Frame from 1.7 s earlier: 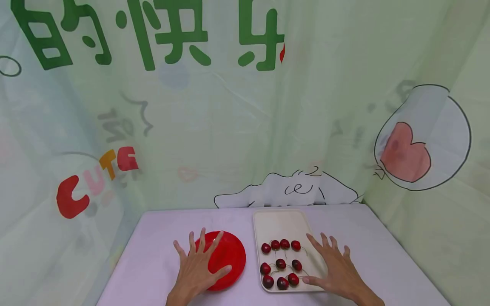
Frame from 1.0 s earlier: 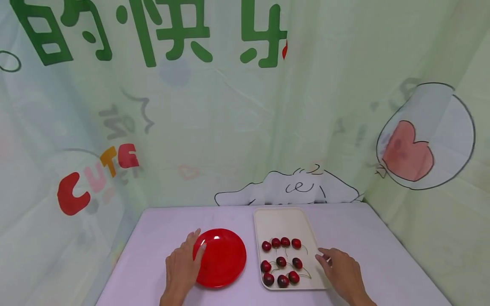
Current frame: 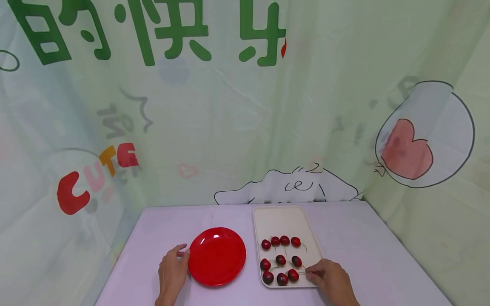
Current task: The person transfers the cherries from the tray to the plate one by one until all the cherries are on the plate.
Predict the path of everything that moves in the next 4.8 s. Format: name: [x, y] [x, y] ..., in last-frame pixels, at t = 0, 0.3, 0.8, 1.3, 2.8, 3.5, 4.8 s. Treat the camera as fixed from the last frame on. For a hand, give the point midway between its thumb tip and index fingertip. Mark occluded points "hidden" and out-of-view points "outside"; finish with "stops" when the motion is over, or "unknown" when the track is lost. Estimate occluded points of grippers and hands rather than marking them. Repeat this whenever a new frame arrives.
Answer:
right hand: [317, 274] [317, 275] [317, 274] [318, 268] [320, 263] [324, 261] [315, 258]

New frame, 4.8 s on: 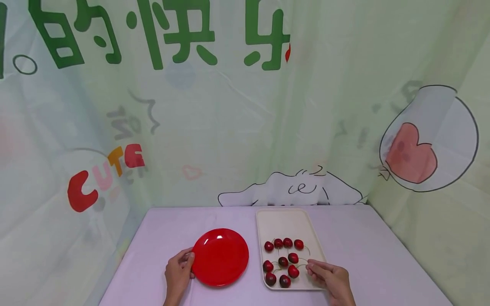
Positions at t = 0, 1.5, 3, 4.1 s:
pair of red cherries with stems: [293, 264] [276, 257] [245, 252] [220, 255]
right hand: [318, 261] [302, 254] [271, 244] [246, 245]

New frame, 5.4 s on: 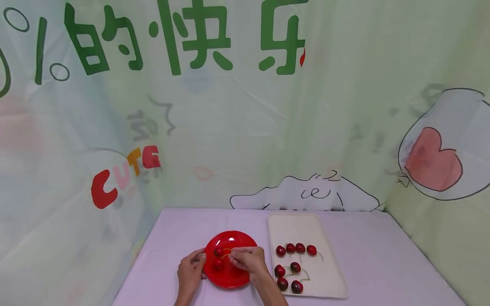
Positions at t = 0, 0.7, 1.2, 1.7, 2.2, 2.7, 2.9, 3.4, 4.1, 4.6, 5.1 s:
right hand: [243, 248] [242, 247] [241, 251] [239, 253] [239, 256] [240, 256] [243, 253] [257, 246] [287, 242] [307, 245] [322, 251]

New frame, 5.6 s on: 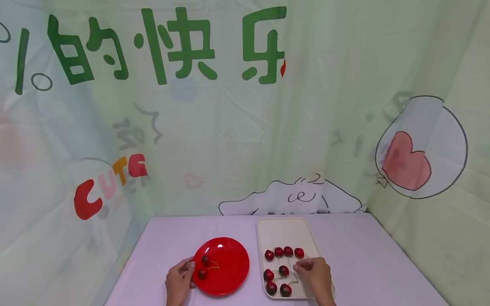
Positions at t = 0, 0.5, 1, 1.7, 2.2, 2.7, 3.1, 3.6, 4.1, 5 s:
pair of red cherries with stems: [285, 281] [285, 281] [285, 280] [283, 280] [283, 279] [283, 278] [283, 276] [283, 274] [280, 270] [275, 268]

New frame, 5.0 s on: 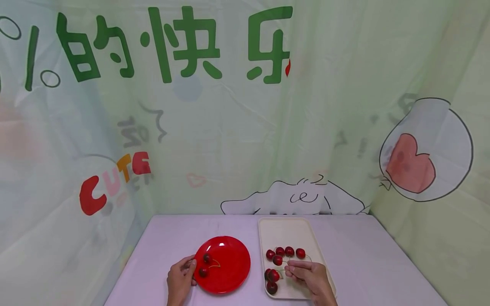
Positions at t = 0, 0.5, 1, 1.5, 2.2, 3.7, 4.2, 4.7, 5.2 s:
pair of red cherries with stems: [276, 268] [272, 267] [268, 266] [266, 263] [257, 264] [238, 268] [234, 267] [231, 267] [227, 268]
right hand: [300, 264] [294, 263] [290, 261] [291, 258] [283, 258] [264, 259] [260, 259] [255, 259] [251, 257]

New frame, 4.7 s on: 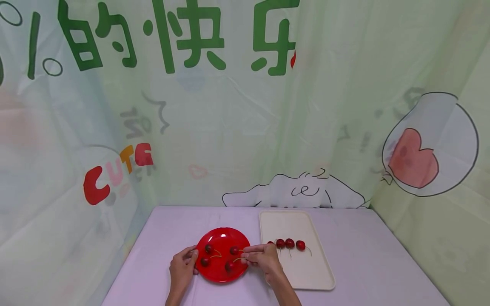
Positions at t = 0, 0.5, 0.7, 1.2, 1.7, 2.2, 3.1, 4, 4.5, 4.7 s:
pair of red cherries with stems: [232, 258] [228, 259] [227, 259] [226, 260] [225, 259] [222, 259] stops
right hand: [256, 251] [252, 249] [250, 249] [249, 248] [246, 247] [243, 248] [242, 248] [264, 238] [282, 240] [288, 241]

